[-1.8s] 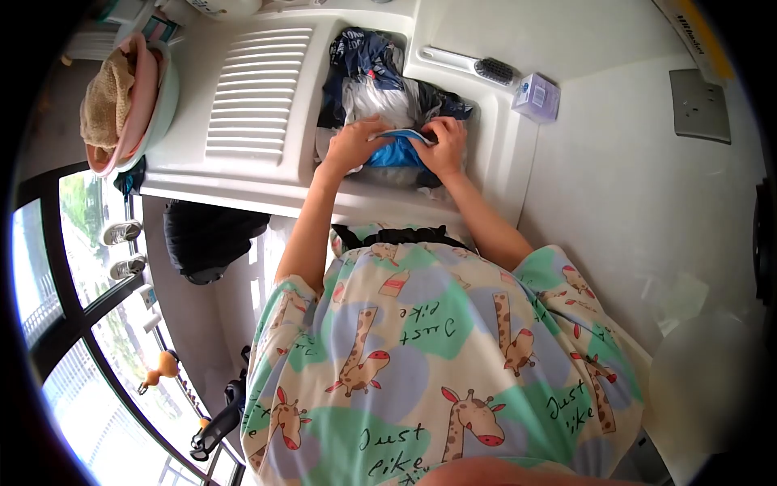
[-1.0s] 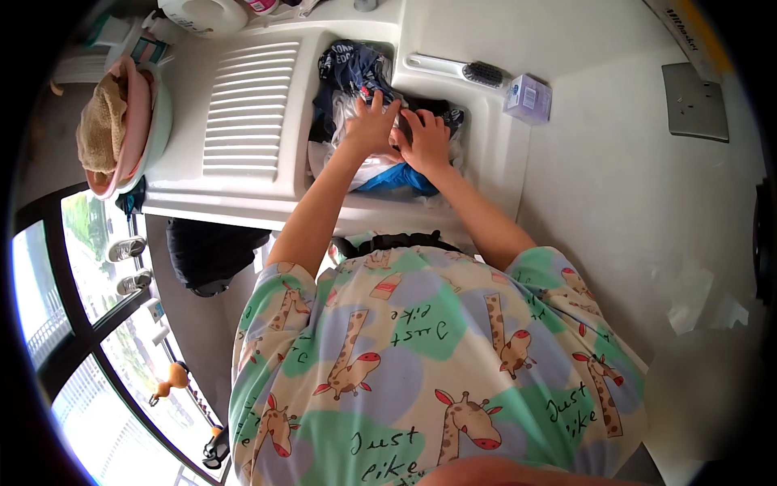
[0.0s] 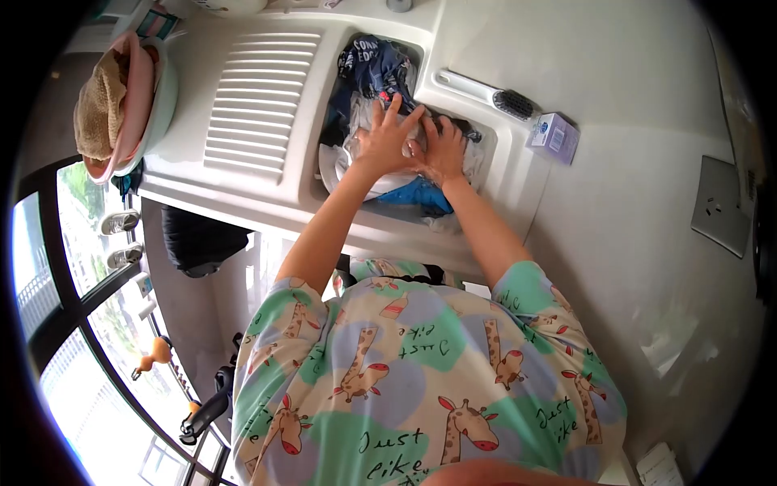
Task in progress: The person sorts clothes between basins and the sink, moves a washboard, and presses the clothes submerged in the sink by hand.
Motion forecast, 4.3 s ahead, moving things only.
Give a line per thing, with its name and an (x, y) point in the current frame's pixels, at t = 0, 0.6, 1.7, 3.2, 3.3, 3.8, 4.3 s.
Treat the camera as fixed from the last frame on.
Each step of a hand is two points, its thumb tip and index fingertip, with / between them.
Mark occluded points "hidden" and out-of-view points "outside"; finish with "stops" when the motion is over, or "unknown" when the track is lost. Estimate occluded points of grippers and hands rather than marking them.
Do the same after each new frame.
left hand: (414, 164)/(418, 105) (421, 141)/(408, 72) (391, 130)/(383, 115) (410, 119)/(393, 93) (403, 133)/(391, 100) (392, 197)/(370, 130) (370, 165)/(367, 136)
right hand: (410, 143)/(422, 118) (413, 142)/(422, 116) (421, 140)/(429, 143) (438, 122)/(440, 125) (439, 129)/(439, 128) (370, 156)/(374, 120) (376, 142)/(380, 111)

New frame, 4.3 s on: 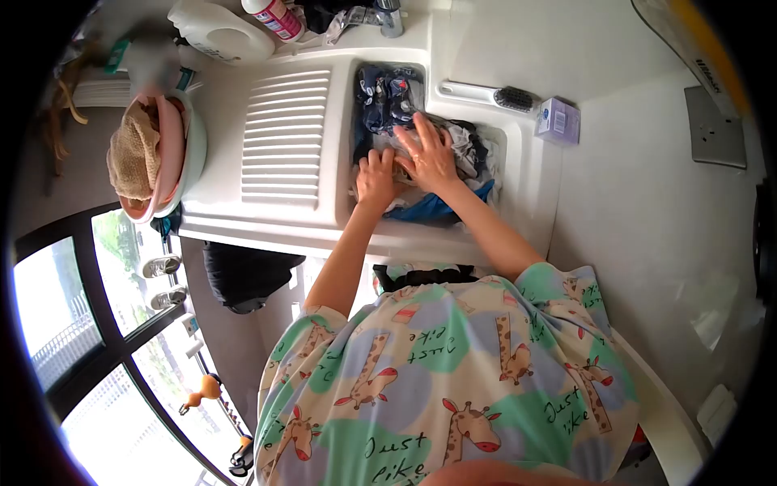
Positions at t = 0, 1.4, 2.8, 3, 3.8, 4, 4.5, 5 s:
left hand: (397, 181)/(389, 155) (433, 150)/(410, 110) (368, 153)/(375, 134) (356, 164)/(365, 136) (420, 138)/(412, 94) (414, 132)/(408, 97) (413, 186)/(395, 124) (413, 169)/(401, 115)
right hand: (399, 158)/(397, 129) (435, 155)/(448, 138) (472, 137)/(488, 139) (480, 163)/(489, 159) (413, 165)/(421, 139) (416, 161)/(421, 137) (414, 192)/(413, 147) (414, 173)/(421, 142)

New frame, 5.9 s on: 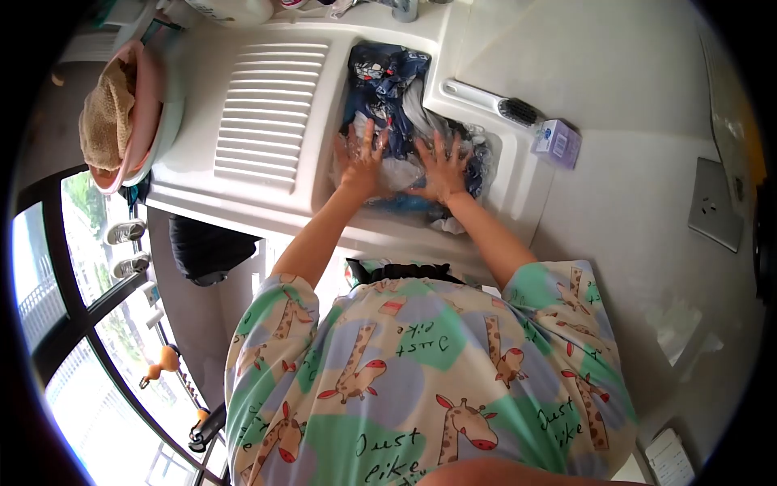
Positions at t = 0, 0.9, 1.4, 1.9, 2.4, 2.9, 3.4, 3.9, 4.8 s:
right hand: (406, 195)/(418, 139) (418, 204)/(419, 144) (387, 147)/(396, 96) (383, 141)/(391, 95) (393, 139)/(391, 103) (394, 180)/(407, 129) (396, 170)/(409, 128) (412, 186)/(434, 142) (422, 140)/(429, 114)

